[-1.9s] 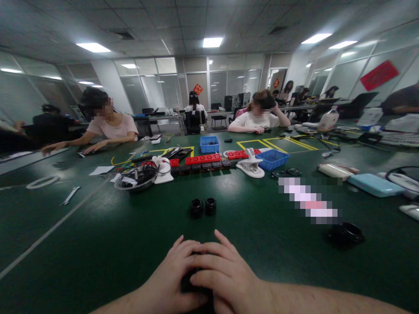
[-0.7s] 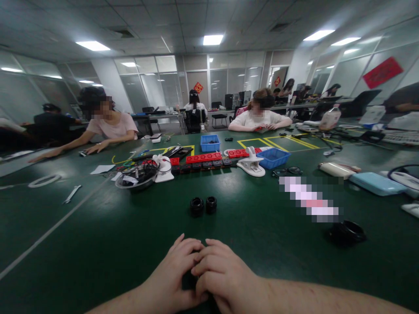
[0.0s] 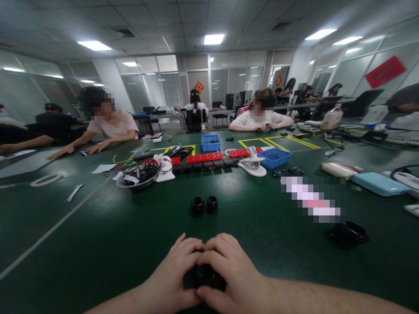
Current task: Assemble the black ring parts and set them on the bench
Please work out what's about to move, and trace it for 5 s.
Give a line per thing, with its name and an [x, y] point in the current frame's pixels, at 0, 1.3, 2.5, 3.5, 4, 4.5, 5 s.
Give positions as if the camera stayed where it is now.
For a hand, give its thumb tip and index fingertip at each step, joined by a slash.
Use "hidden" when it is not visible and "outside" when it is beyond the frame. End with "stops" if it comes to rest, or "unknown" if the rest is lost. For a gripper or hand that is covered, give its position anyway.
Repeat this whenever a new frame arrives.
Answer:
black cylindrical barrel: [207, 272] [208, 271] [202, 276] [203, 284] [200, 274] [206, 274] [201, 283]
black ring collar: [209, 276] [210, 275] [203, 279] [205, 288] [200, 278] [208, 278] [202, 286]
left hand: [204, 294]/[214, 267] [207, 300]/[215, 262] [209, 297]/[216, 256] [206, 296]/[213, 265] [207, 293]/[215, 261] [206, 300]/[214, 265] [206, 297]/[212, 268]
right hand: [201, 294]/[194, 266] [197, 305]/[197, 259] [215, 299]/[198, 300] [215, 297]/[198, 300] [214, 292]/[202, 307] [200, 298]/[192, 267] [220, 295]/[202, 295]

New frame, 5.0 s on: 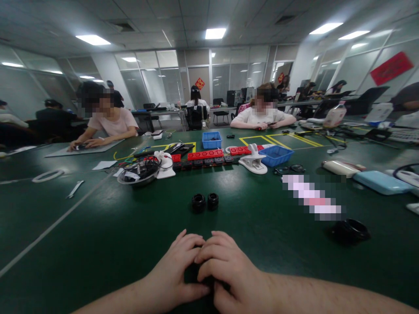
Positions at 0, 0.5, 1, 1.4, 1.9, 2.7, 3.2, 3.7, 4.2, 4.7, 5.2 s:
black cylindrical barrel: [202, 278] [207, 268] [210, 269] [212, 269] [213, 262] [212, 270] [214, 262] [215, 262] [214, 273] [216, 267] [216, 264]
black ring collar: [203, 281] [207, 271] [211, 273] [216, 270] [220, 261] [216, 271] [219, 263] [221, 262] [218, 273] [221, 267] [221, 264]
left hand: [207, 291]/[213, 264] [202, 298]/[205, 233] [199, 287]/[230, 262] [206, 284]/[232, 271] [223, 267]/[207, 256] [203, 284]/[227, 275] [215, 281]/[208, 260] [227, 265]/[209, 253] [204, 280]/[232, 286] [211, 283]/[218, 261] [220, 277]/[210, 257]
right hand: [221, 290]/[202, 290] [229, 251]/[212, 222] [227, 293]/[208, 250] [219, 292]/[214, 261] [221, 292]/[210, 262] [215, 296]/[210, 266] [216, 294]/[208, 264] [219, 293]/[210, 264] [217, 295]/[213, 268] [216, 294]/[209, 266] [219, 293]/[211, 264]

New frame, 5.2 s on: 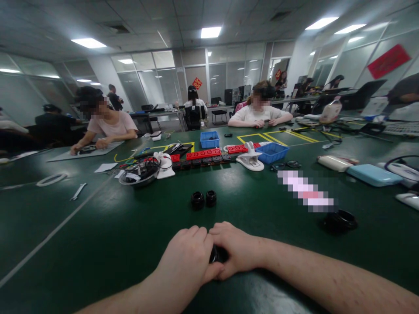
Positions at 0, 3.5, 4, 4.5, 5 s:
black ring collar: [219, 256] hidden [214, 264] [219, 261] [207, 261]

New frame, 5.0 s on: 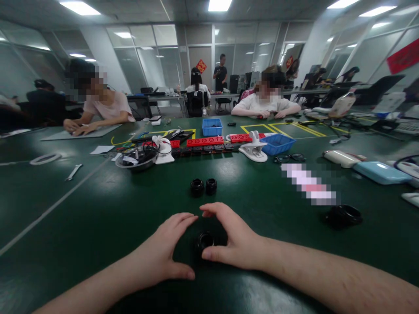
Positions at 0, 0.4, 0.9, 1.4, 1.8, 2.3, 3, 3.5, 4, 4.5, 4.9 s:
black cylindrical barrel: [205, 243] [199, 245] [194, 247] [206, 247] [210, 244] [211, 237] [210, 248] [215, 240] [206, 237] [205, 246] [211, 241]
black ring collar: [205, 247] [202, 247] [196, 250] [207, 248] [215, 244] [216, 237] [214, 247] [220, 239] [213, 236] [211, 245] [218, 239]
left hand: [192, 273]/[198, 217] [207, 259]/[211, 233] [208, 270]/[211, 230] [195, 267]/[219, 222] [212, 261]/[220, 241] [222, 239]/[204, 230] [205, 262]/[219, 248] [216, 253]/[204, 236] [221, 249]/[212, 225] [207, 264]/[216, 242] [219, 251]/[202, 234]
right hand: [199, 260]/[198, 209] [194, 253]/[191, 241] [207, 257]/[187, 252] [221, 279]/[198, 233] [212, 276]/[197, 243] [209, 274]/[194, 243] [210, 271]/[200, 247] [210, 271]/[202, 246] [208, 267]/[194, 241] [209, 267]/[197, 246] [208, 266]/[197, 245]

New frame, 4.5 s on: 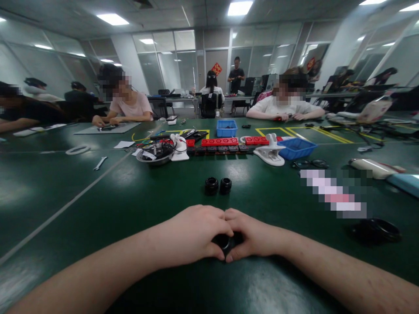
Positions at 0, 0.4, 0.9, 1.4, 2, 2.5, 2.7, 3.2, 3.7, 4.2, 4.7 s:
left hand: [224, 261]/[233, 240] [236, 250]/[218, 231] [239, 259]/[241, 231] [220, 259]/[231, 244] [237, 256]/[219, 230] [219, 256]/[237, 241] [223, 259]/[234, 241] [235, 256]/[218, 231] [226, 257]/[236, 233] [226, 261]/[233, 241] [233, 246]/[219, 232]

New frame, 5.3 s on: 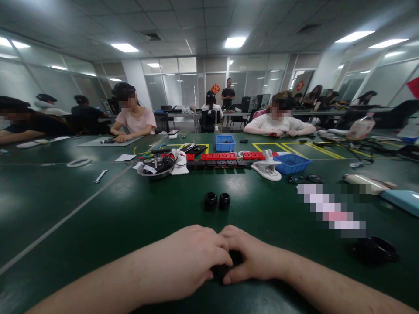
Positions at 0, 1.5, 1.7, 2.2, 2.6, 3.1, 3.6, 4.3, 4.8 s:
black cylindrical barrel: [223, 269] [221, 260] [221, 260] [212, 267] [215, 253] [212, 247] [211, 244] stops
black ring collar: [227, 269] [225, 264] [224, 264] [234, 251] [234, 231] [236, 228] [235, 232] [235, 243] [230, 244]
left hand: [213, 281]/[233, 279] [206, 294]/[209, 247] [215, 298]/[223, 237] [214, 286]/[229, 252] [218, 275]/[224, 246] [212, 265]/[218, 244] [212, 260]/[217, 242] [214, 264]/[219, 238] [215, 262]/[219, 236]
right hand: [223, 289]/[213, 264] [230, 287]/[210, 240] [230, 289]/[212, 239] [230, 267]/[221, 236] [233, 239]/[229, 218] [230, 234]/[238, 229] [233, 241]/[239, 240] [232, 245]/[231, 248] [226, 250]/[228, 253]

